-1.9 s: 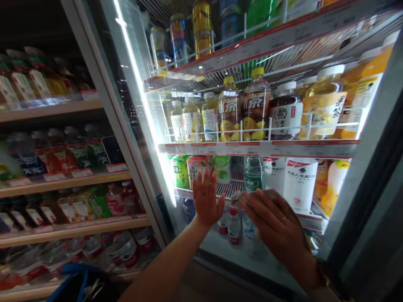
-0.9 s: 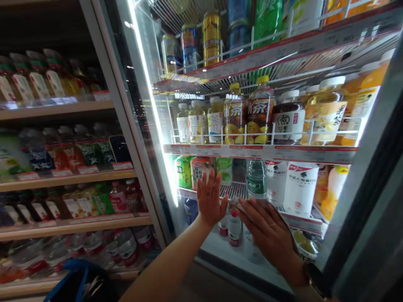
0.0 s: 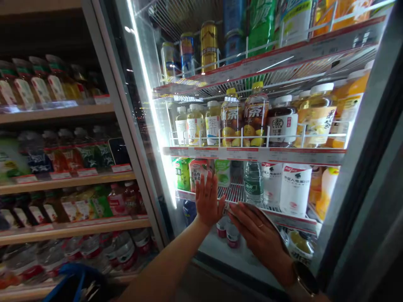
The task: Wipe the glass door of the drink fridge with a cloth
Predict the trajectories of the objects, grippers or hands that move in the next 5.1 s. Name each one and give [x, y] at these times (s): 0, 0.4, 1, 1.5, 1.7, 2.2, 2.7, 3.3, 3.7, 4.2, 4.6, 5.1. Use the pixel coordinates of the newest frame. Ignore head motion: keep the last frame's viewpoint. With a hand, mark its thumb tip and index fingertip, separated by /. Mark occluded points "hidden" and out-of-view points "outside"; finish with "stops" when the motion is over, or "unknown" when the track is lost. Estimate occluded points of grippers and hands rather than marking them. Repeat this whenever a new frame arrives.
grey-brown cleaning cloth: [255, 215] [319, 187] [260, 210] [311, 192] [267, 203] [254, 218] [289, 193] [248, 225] [279, 194] [266, 197] [249, 223] [303, 187]
right hand: [248, 226]/[229, 215] [305, 200]/[307, 180] [255, 221]/[236, 209] [293, 198]/[296, 179] [257, 214]/[243, 198] [247, 229]/[230, 221] [269, 200]/[268, 182] [241, 237]/[225, 225] [267, 203]/[256, 186] [253, 208]/[241, 190] [241, 235]/[225, 222] [287, 197]/[294, 179]

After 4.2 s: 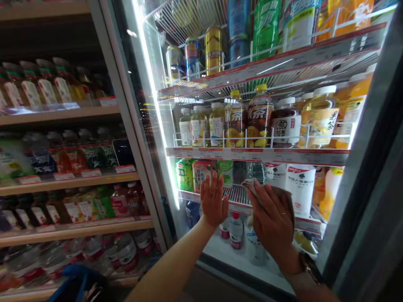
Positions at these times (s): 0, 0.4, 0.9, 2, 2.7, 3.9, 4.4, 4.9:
grey-brown cleaning cloth: [272, 196] [253, 222] [309, 186] [287, 199] [251, 219] [254, 205] [264, 206] [258, 185]
right hand: [259, 208]/[246, 190] [246, 235]/[230, 222] [293, 196]/[301, 178] [272, 206]/[268, 190] [242, 232]/[228, 219] [247, 217]/[231, 201] [256, 218]/[240, 205] [249, 196]/[230, 182]

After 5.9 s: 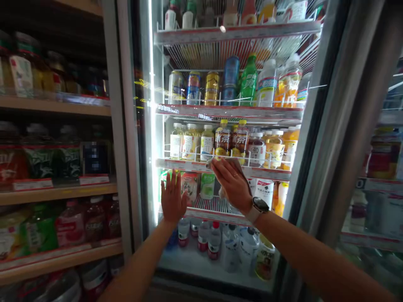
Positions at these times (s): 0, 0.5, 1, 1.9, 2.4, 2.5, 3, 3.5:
grey-brown cleaning cloth: [229, 167] [209, 213] [203, 178] [223, 212] [251, 168] [251, 169] [258, 195] [257, 214]
right hand: [224, 180]/[210, 165] [205, 225]/[189, 219] [203, 188]/[189, 184] [216, 225]/[204, 221] [247, 181]/[234, 172] [248, 181]/[234, 173] [252, 206]/[239, 196] [250, 224]/[243, 212]

